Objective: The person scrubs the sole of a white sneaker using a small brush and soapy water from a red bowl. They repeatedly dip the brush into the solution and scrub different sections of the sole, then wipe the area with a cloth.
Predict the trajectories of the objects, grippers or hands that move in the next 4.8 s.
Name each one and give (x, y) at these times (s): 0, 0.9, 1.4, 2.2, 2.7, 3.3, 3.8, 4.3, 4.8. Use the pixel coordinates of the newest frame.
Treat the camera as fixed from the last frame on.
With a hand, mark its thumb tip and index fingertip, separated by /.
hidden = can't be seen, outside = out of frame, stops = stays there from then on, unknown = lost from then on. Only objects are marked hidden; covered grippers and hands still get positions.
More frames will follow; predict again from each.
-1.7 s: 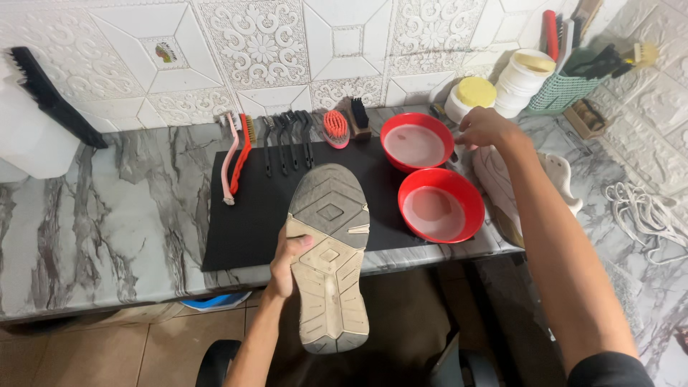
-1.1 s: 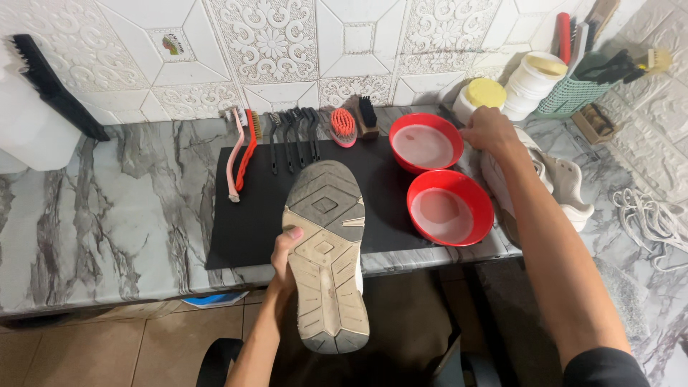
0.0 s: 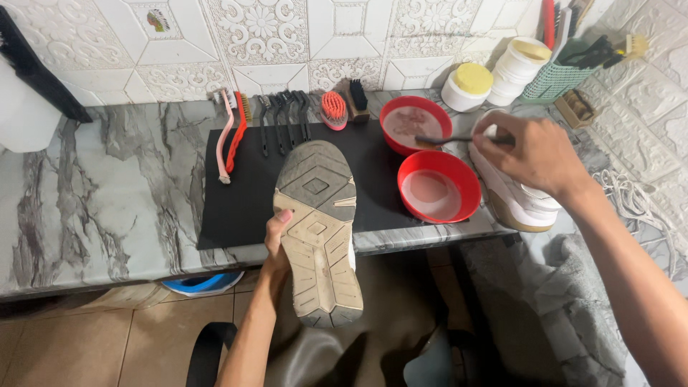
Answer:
white sneaker with beige and grey sole: (318, 232) (342, 238) (363, 280) (366, 299) (367, 302) (366, 304) (365, 304) (360, 300) (355, 269)
small black brush with brass bristles: (454, 140) (463, 177) (431, 215) (380, 259) (385, 253) (386, 249) (377, 260) (379, 249) (398, 188)
left hand: (284, 219)/(290, 234) (328, 230)/(340, 189) (357, 271)/(367, 213) (363, 307)/(357, 235) (365, 305)/(363, 237) (364, 301)/(363, 238) (362, 298)/(363, 236) (331, 266)/(358, 229) (320, 222)/(344, 207)
right hand: (479, 148)/(478, 148) (490, 194)/(487, 183) (423, 233)/(454, 215) (367, 271)/(403, 262) (372, 265)/(403, 255) (366, 265)/(396, 254) (359, 274)/(393, 263) (365, 258)/(398, 251) (391, 193)/(418, 197)

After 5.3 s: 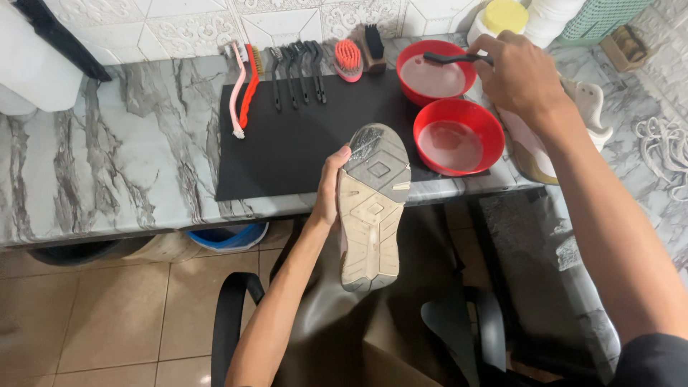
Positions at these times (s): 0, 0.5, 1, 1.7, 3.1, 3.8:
small black brush with brass bristles: (459, 58) (469, 50) (473, 126) (450, 117) (396, 156) (402, 140)
left hand: (347, 154)/(356, 169) (344, 155)/(370, 157) (340, 169)/(347, 148) (356, 150)/(372, 146) (349, 157)/(369, 165) (351, 159)/(372, 164)
right hand: (481, 68)/(473, 55) (488, 59)/(478, 49) (494, 140)/(487, 130) (466, 129)/(462, 117) (368, 170)/(395, 160) (381, 150)/(408, 146)

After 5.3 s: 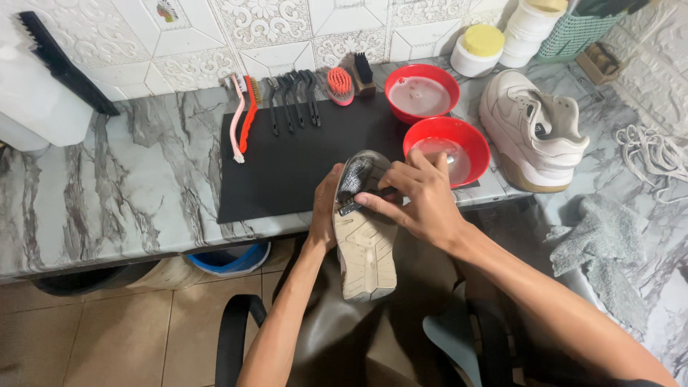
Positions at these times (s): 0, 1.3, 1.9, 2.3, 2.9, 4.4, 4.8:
white sneaker with beige and grey sole: (365, 227) (367, 227) (344, 230) (342, 229) (345, 231) (353, 230) (353, 230)
small black brush with brass bristles: (375, 198) (406, 128) (369, 124) (364, 133) hidden (361, 145) (361, 145)
small black brush with dark bristles: (298, 100) (298, 100) (298, 100) (298, 100) (298, 100) (456, 141) (473, 159)
left hand: (341, 177)/(361, 188) (343, 179)/(360, 182) (315, 181)/(335, 180) (315, 181)/(330, 174) (314, 182)/(335, 196) (321, 176)/(341, 168) (318, 180)/(325, 171)
right hand: (360, 206)/(385, 201) (412, 134)/(422, 139) (379, 151)/(383, 141) (372, 159)/(379, 155) (290, 110)/(304, 115) (468, 144)/(479, 144) (483, 166)/(485, 161)

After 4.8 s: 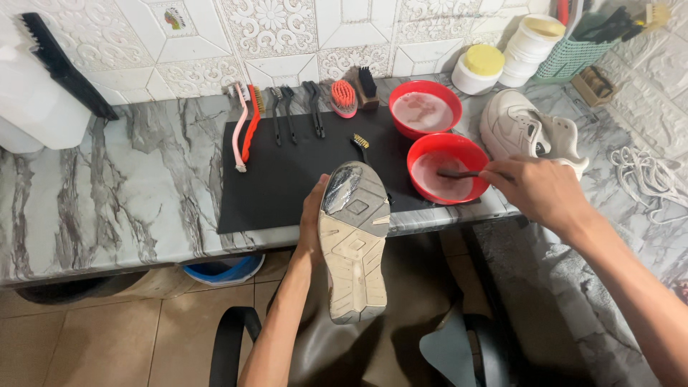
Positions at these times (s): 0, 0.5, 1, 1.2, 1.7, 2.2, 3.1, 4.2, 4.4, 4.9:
small black brush with dark bristles: (475, 174) (483, 145) (476, 156) (414, 177) (385, 180) (387, 181) (370, 201) (375, 191) (363, 208) (374, 217)
left hand: (322, 191)/(327, 182) (322, 192)/(325, 184) (330, 186)/(330, 208) (340, 192)/(347, 183) (327, 190)/(349, 197) (329, 188)/(349, 191) (329, 192)/(344, 185) stops
right hand: (485, 182)/(487, 177) (501, 157)/(505, 153) (501, 171)/(496, 157) (441, 178)/(433, 177) (380, 188)/(397, 183) (378, 187)/(396, 184) (358, 208)/(377, 203) (356, 196)/(376, 190) (346, 219)/(367, 209) (362, 225)/(381, 215)

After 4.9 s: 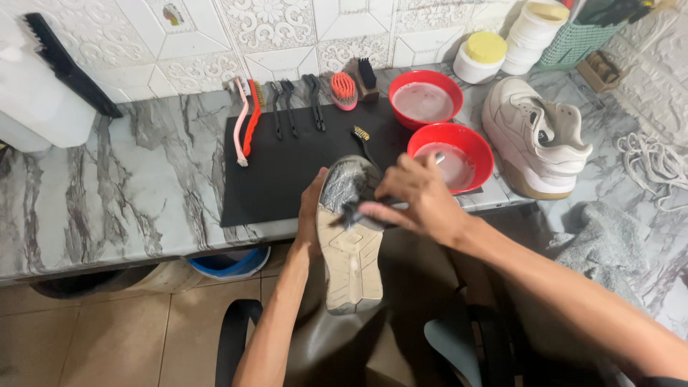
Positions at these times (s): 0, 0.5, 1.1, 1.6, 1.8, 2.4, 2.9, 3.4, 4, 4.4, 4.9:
small black brush with dark bristles: (374, 207) (385, 183) (359, 208) (369, 200) (402, 144) (444, 89) (460, 155) (473, 144) (383, 209) (405, 177) (405, 178)
left hand: (330, 180)/(347, 175) (334, 175)/(337, 168) (334, 178)/(342, 171) (328, 180)/(330, 171) (332, 176)/(347, 171) (325, 176)/(355, 184) (329, 173)/(356, 183) (337, 165)/(362, 171) (328, 181)/(337, 174) (328, 175)/(345, 170) (333, 184)/(343, 175)
right hand: (361, 216)/(380, 205) (367, 195)/(387, 184) (340, 219)/(360, 209) (352, 209)/(373, 200) (391, 146)/(409, 140) (452, 94)/(440, 90) (482, 167)/(469, 159) (510, 155)/(496, 148) (383, 215)/(387, 210) (400, 186)/(404, 183) (399, 186)/(406, 183)

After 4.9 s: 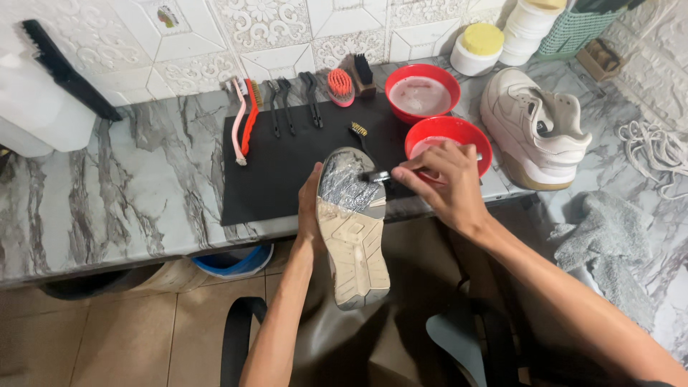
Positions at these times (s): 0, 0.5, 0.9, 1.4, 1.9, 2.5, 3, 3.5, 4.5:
small black brush with dark bristles: (400, 172) (385, 170) (383, 194) (378, 178) (385, 187) (380, 192) (377, 176) (379, 177) (380, 186)
left hand: (330, 180)/(340, 171) (327, 177)/(346, 173) (327, 178)/(348, 182) (327, 177)/(348, 185) (324, 175)/(346, 178) (325, 180)/(341, 177) (323, 181)/(341, 176) (324, 177)/(353, 187) (317, 179)/(330, 166)
right hand: (395, 180)/(402, 177) (374, 179)/(382, 175) (366, 205)/(375, 200) (364, 188)/(374, 184) (377, 196)/(387, 193) (367, 197)/(378, 197) (362, 184)/(372, 183) (363, 184)/(374, 183) (376, 187)/(386, 188)

